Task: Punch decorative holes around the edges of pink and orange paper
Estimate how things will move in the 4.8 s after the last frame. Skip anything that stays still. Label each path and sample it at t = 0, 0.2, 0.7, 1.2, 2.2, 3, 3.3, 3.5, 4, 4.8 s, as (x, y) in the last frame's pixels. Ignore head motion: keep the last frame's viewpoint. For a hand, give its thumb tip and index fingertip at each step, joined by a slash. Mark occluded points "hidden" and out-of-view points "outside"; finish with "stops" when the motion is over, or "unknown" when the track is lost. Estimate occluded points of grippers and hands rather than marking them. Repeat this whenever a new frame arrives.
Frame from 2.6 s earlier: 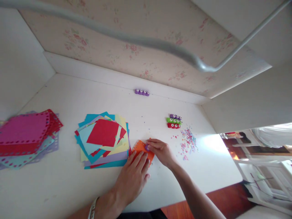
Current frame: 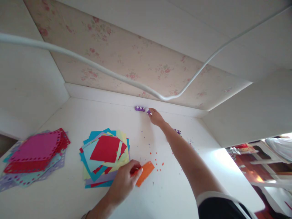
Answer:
orange paper sheet: (144, 173) (140, 168) (140, 169) (139, 167) (139, 170) stops
small purple craft punch: (149, 113) (150, 115) (151, 118) (147, 123) (151, 160) (150, 160) stops
left hand: (140, 169)/(141, 168) (137, 163)/(137, 160) (137, 163)/(137, 159) (135, 162)/(134, 157) stops
right hand: (150, 114)/(149, 110) (150, 117)/(148, 115) (151, 119)/(152, 115) (148, 125)/(145, 122) (155, 162)/(153, 158) (154, 163)/(152, 159) (154, 163)/(152, 159) (154, 163)/(151, 159) (154, 163)/(151, 159) (153, 164)/(150, 161)

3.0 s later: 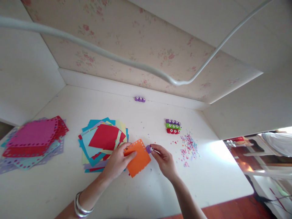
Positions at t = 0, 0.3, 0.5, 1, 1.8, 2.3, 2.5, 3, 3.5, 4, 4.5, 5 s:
small purple craft punch: (149, 149) (149, 149) (148, 149) (148, 149) (147, 150) (145, 151) (145, 151) (144, 151) (144, 151) (148, 147) (155, 138) (179, 119)
left hand: (135, 151)/(132, 144) (135, 150)/(132, 144) (135, 150)/(132, 144) (134, 150)/(132, 145) (134, 150)/(133, 146) (137, 155)/(137, 145) (139, 160)/(142, 150) (144, 171)/(145, 160) (145, 171)/(145, 161) (143, 171)/(145, 163) stops
right hand: (153, 151)/(151, 147) (153, 152)/(150, 148) (152, 152)/(150, 148) (152, 152)/(150, 148) (151, 153)/(148, 150) (150, 154)/(146, 152) (149, 155)/(145, 151) (147, 151)/(145, 150) (145, 151)/(142, 149) (151, 146)/(149, 145) (159, 138)/(155, 139) (181, 119)/(179, 118)

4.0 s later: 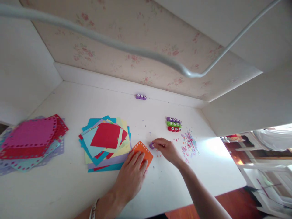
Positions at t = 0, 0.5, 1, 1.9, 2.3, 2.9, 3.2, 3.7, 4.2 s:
orange paper sheet: (141, 155) (141, 155) (141, 155) (141, 155) (139, 154) (138, 151) stops
small purple craft punch: (152, 145) (158, 137) (180, 117) (177, 117) stops
small purple craft punch: (145, 97) (145, 97) (145, 97) (145, 98) (148, 112) (152, 142) (151, 142) (149, 144) (149, 145)
left hand: (146, 169)/(148, 161) (146, 169)/(148, 162) (146, 168)/(150, 162) (138, 158)/(136, 146) (135, 152)/(136, 145) (136, 147)/(132, 142) stops
right hand: (154, 144)/(151, 143) (161, 136)/(158, 138) (182, 117)/(180, 116) (147, 100)/(144, 96) (149, 113)/(148, 111) (155, 146)/(155, 143) (153, 145)/(154, 143) (152, 147)/(152, 145) (151, 149)/(151, 147)

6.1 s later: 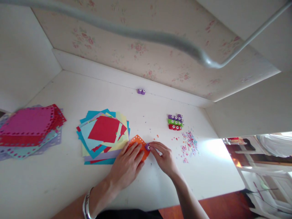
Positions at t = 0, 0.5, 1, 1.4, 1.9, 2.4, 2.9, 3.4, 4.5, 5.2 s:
orange paper sheet: (138, 149) (138, 149) (138, 149) (138, 149) (138, 149) (138, 149) (138, 149) (138, 149) (135, 142) (134, 143)
small purple craft punch: (148, 147) (147, 147) (148, 146) (147, 147) (150, 143) (157, 134) (178, 113) stops
small purple craft punch: (143, 92) (143, 92) (143, 92) (143, 92) (143, 92) (143, 92) (143, 92) (143, 92) (154, 115) (153, 145)
left hand: (144, 161)/(145, 151) (144, 161)/(147, 152) (144, 161)/(146, 152) (144, 161)/(146, 153) (143, 161)/(145, 154) (143, 161)/(146, 154) (140, 161)/(146, 154) (140, 160)/(146, 154) (134, 149)/(135, 135) (134, 147)/(136, 143)
right hand: (152, 148)/(148, 147) (150, 146)/(147, 146) (150, 146)/(147, 144) (148, 145)/(146, 144) (153, 141)/(149, 140) (160, 135)/(157, 136) (181, 113)/(177, 112) (176, 108)/(173, 106) (155, 116)/(152, 114) (156, 147)/(155, 141)

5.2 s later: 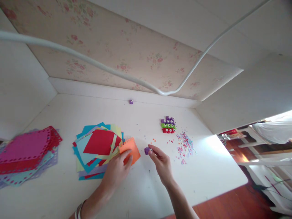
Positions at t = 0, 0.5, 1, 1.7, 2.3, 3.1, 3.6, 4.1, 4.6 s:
orange paper sheet: (130, 152) (130, 150) (132, 152) (131, 152) (133, 154) (133, 157) stops
small purple craft punch: (147, 151) (146, 151) (145, 151) (144, 151) (142, 154) (142, 153) (142, 153) (143, 153) (150, 143)
left hand: (130, 155)/(132, 151) (132, 155)/(132, 149) (132, 156)/(133, 150) (132, 156)/(132, 149) (138, 163)/(135, 150) (141, 174)/(143, 165) stops
right hand: (150, 152)/(149, 146) (149, 153)/(147, 148) (147, 153)/(145, 149) (146, 154)/(144, 150) (144, 157)/(142, 153) (146, 154)/(143, 152) (145, 154)/(142, 150) (144, 152)/(141, 149) (152, 141)/(150, 141)

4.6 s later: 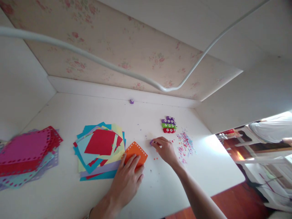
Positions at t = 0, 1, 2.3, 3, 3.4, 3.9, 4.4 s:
orange paper sheet: (136, 156) (136, 156) (136, 156) (137, 164) (137, 161) (138, 164) (139, 163)
small purple craft punch: (152, 143) (163, 117) stops
small purple craft punch: (132, 102) (132, 102) (142, 127) (153, 155) (154, 154) (151, 153) (149, 154)
left hand: (143, 174)/(145, 167) (134, 163)/(138, 158) (140, 167)/(138, 156) (136, 167)/(137, 155) (137, 160)/(139, 158) (138, 162)/(140, 158) (139, 164)/(141, 156)
right hand: (153, 142)/(151, 142) (163, 114)/(161, 113) (142, 127)/(140, 125) (154, 157)/(153, 154) (156, 157)/(154, 153) (153, 155)/(151, 152) (150, 157)/(148, 153)

